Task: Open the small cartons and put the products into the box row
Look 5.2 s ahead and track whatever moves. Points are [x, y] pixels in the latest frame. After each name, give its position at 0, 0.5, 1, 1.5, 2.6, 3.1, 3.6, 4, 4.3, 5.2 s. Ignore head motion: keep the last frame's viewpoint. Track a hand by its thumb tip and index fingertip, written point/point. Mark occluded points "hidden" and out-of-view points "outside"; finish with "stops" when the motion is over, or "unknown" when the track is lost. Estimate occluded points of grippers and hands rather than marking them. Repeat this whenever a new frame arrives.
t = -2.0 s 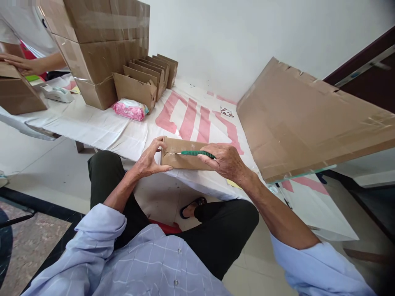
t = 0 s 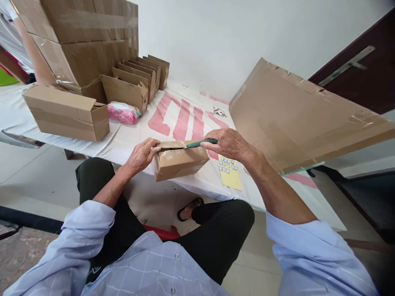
small cardboard carton: [180, 160] [183, 161] [184, 160] [183, 159] [170, 150] [170, 151] stops
green utility knife: [201, 143] [205, 147] [204, 142] [234, 140] hidden hidden hidden hidden hidden hidden
left hand: [159, 147]/[160, 146] [163, 153]/[165, 149] [162, 149]/[164, 148] [157, 147]/[165, 147] [153, 132]/[157, 127] [152, 140]/[154, 136] [160, 145]/[160, 140] [163, 140]/[161, 142] [163, 138]/[160, 144] [160, 138]/[156, 143]
right hand: [203, 143]/[204, 147] [206, 147]/[205, 150] [205, 141]/[209, 146] [228, 140]/[231, 142] [199, 152]/[197, 144] [181, 158]/[185, 141] [182, 159]/[186, 145] stops

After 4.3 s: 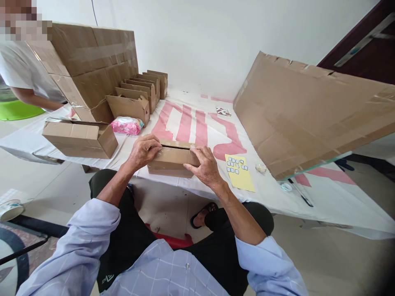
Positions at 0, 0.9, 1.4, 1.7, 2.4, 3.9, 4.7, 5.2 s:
left hand: [162, 146]/[160, 151] [160, 146]/[157, 151] [159, 146]/[156, 150] [158, 147]/[156, 151] [161, 152]/[158, 149] [192, 146]/[190, 146] [191, 148]/[192, 151] [188, 146]/[189, 149]
right hand: [185, 163]/[187, 150] [185, 163]/[187, 150] [186, 162]/[187, 149] [186, 162]/[187, 149] [192, 161]/[193, 151] [193, 159]/[192, 152] stops

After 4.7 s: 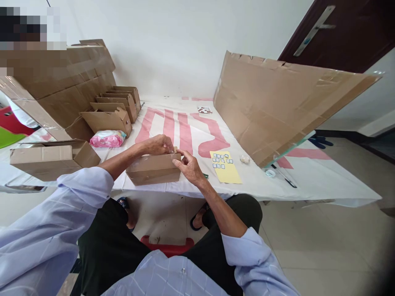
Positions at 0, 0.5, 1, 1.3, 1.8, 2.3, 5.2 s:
strip of clear tape: hidden hidden hidden hidden [170, 135] [181, 149] [244, 161]
left hand: [171, 152]/[173, 154] [168, 150]/[170, 152] [166, 144]/[168, 146] [166, 140]/[167, 143] [172, 135]/[169, 136] [183, 149]/[177, 151] unknown
right hand: [173, 160]/[173, 150] [173, 161]/[172, 154] [174, 161]/[174, 158] [174, 160]/[174, 158] [175, 159]/[175, 156] [180, 148]/[179, 151] [246, 161]/[245, 163]

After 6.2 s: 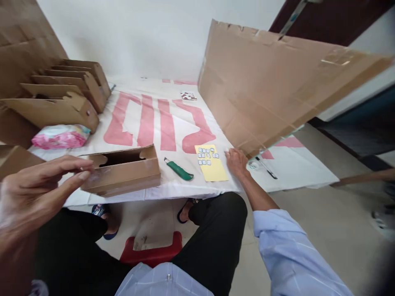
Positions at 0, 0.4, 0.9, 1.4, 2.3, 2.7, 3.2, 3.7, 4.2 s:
small cardboard carton: hidden [124, 172] [125, 172] [125, 173] [130, 170] [129, 172] [129, 170] [131, 165] [135, 173]
right hand: [226, 152]/[225, 154] [227, 153]/[226, 153] [166, 154]/[162, 147] [147, 162]/[142, 163] [150, 146]/[149, 150] [148, 149]/[150, 149] [146, 183]/[142, 152] [140, 190]/[137, 171] [152, 173]/[157, 170]

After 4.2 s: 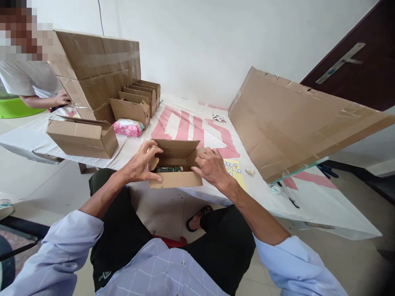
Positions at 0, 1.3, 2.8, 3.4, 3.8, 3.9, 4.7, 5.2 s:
small cardboard carton: [175, 164] [178, 165] [179, 147] [178, 153] stops
green and white tube: [169, 169] [170, 167] [186, 161] [142, 168] [137, 176] [138, 177] [126, 141] [133, 127]
left hand: [164, 180]/[163, 153] [166, 181]/[166, 149] [168, 156]/[168, 143] [143, 174]/[134, 157] [140, 181]/[131, 168] [141, 182]/[132, 169] [135, 148]/[122, 125] [141, 137]/[127, 111]
right hand: [191, 166]/[194, 166] [174, 172]/[170, 169] [189, 163]/[186, 153] [157, 168]/[160, 152] [144, 178]/[151, 161] [144, 178]/[151, 162] [138, 146]/[153, 120] [146, 134]/[162, 107]

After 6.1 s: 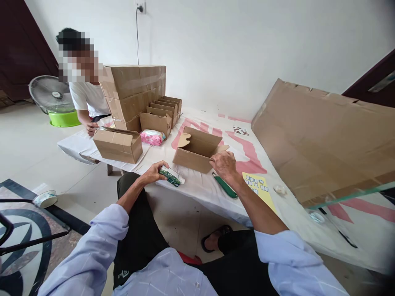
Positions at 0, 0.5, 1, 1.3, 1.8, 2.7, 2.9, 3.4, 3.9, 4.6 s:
small cardboard carton: [197, 150] [177, 146] [167, 141] [166, 141] [164, 141] [154, 139] [154, 139] [152, 138] [154, 133] [162, 125]
green and white tube: [172, 176] [180, 174] [180, 174] [180, 174] [180, 174] [180, 174] [180, 174] [188, 177] [195, 179] [196, 178]
left hand: [169, 179]/[168, 169] [173, 172]/[173, 165] unknown
right hand: [211, 160]/[210, 164] [188, 153]/[186, 155] [177, 148]/[175, 151] [175, 149]/[174, 151] [171, 146]/[169, 148] [171, 161]/[170, 151] [180, 180]/[181, 167] [191, 186]/[187, 174] [197, 188]/[195, 177] [199, 187]/[198, 175]

